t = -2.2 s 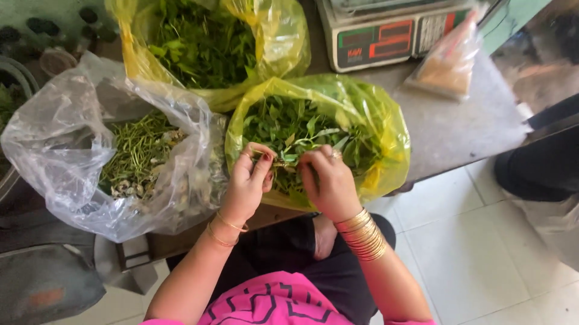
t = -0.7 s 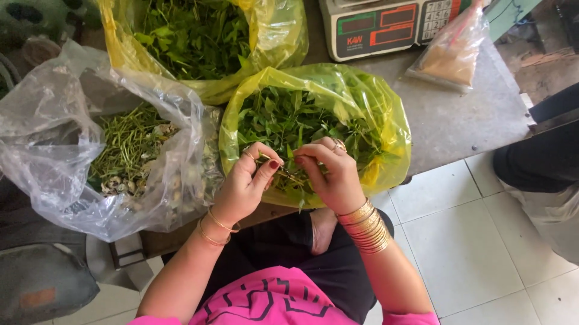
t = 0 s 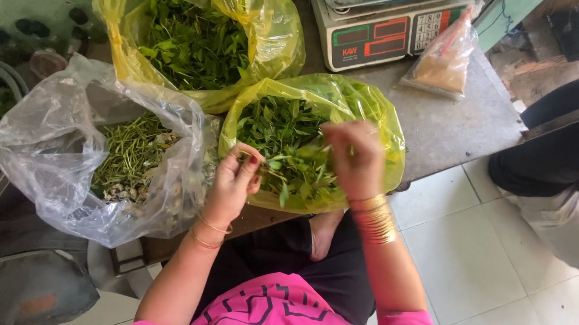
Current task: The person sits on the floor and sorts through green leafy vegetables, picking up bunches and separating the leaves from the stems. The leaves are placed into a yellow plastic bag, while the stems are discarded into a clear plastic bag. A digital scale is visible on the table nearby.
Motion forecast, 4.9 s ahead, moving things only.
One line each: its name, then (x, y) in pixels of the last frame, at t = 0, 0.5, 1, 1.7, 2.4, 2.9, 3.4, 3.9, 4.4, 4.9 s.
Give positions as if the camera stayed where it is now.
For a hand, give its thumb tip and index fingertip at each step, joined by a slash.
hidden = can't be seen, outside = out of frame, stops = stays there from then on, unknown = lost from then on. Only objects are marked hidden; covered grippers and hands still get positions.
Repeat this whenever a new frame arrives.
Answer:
leafy green sprig: (276, 170) (268, 167) (111, 136) hidden hidden hidden hidden hidden hidden hidden
leafy green sprig: hidden hidden hidden hidden hidden (299, 166) (296, 159) (289, 162) (293, 162) (278, 156)
left hand: (254, 157)/(263, 160) (249, 158)/(255, 160) (118, 144)/(113, 138) (265, 165)/(260, 168) (271, 164)/(264, 165) (269, 154)/(280, 145) (278, 161)/(282, 161) (273, 164)/(281, 162) (271, 160)/(279, 158) (271, 162)/(269, 161)
right hand: (328, 132)/(321, 132) (286, 167)/(285, 166) (321, 150)/(310, 137) (325, 166)/(312, 157) (322, 159)/(321, 158) (314, 164)/(309, 163) (312, 156)/(303, 146) (302, 156)/(304, 152) (323, 144)/(323, 144) (283, 170)/(283, 162)

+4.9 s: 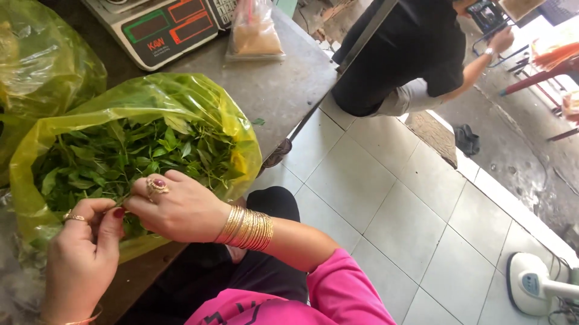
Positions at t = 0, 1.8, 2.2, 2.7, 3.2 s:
leafy green sprig: (122, 202) (80, 207) (91, 226) (119, 208) (124, 221)
left hand: (117, 213)/(116, 212) (88, 217)/(79, 208) (91, 230)/(86, 223) (106, 231)/(97, 219) (98, 237)/(99, 230)
right hand: (137, 214)/(131, 205) (168, 248)/(174, 271) (194, 166)/(187, 161) (142, 211)/(140, 207) (152, 205)/(144, 210)

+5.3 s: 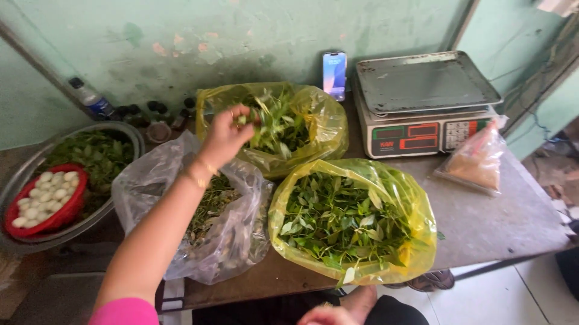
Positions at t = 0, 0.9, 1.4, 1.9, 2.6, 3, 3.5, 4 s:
leafy green sprig: hidden (339, 238) (320, 224) (322, 237) (330, 232) (329, 226) (317, 222) (309, 230)
left hand: (256, 131)/(259, 120) (323, 231)/(322, 225) (295, 218)/(305, 215) (320, 236)/(327, 224) (325, 228)/(325, 228) (326, 221)/(329, 222) (298, 214)/(302, 214) (303, 221)/(305, 216)

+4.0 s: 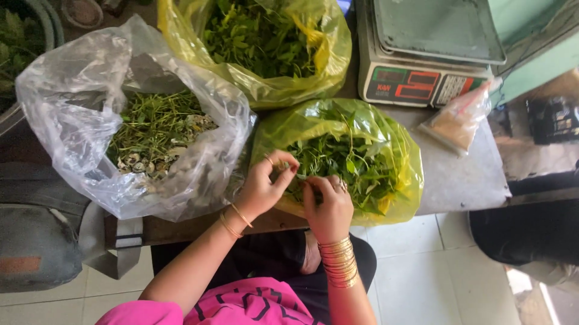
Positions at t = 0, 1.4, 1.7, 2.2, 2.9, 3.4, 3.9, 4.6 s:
leafy green sprig: (299, 176) (299, 182) (215, 149) hidden hidden hidden hidden hidden
left hand: (296, 167)/(298, 161) (304, 182)/(307, 178) (227, 151)/(230, 147) (297, 146)/(303, 142) (324, 169)/(324, 167) (340, 173)/(334, 163) (322, 161)/(327, 162) (312, 171)/(317, 169)
right hand: (305, 185)/(309, 181) (295, 199)/(305, 180) (327, 182)/(322, 173) (352, 153)/(351, 152) (345, 170)/(343, 163) (359, 172)/(351, 171) (363, 161)/(356, 162) (352, 185)/(353, 161)

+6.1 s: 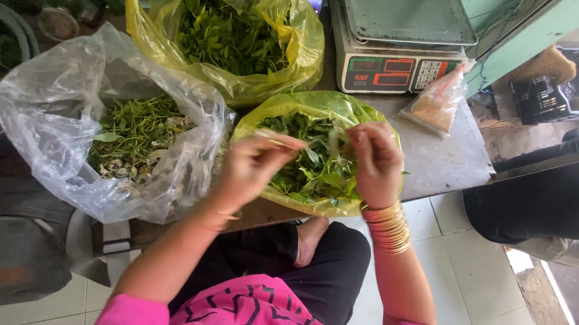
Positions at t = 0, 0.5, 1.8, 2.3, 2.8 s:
leafy green sprig: hidden hidden (310, 142) (302, 131) (185, 127)
left hand: (288, 147)/(298, 148) (173, 127)/(160, 99) (290, 146)/(296, 134) (282, 138)/(286, 136) (188, 129)/(188, 122)
right hand: (358, 134)/(348, 132) (373, 178)/(367, 168) (322, 151)/(322, 149) (315, 146)/(309, 146) (311, 140)/(305, 134)

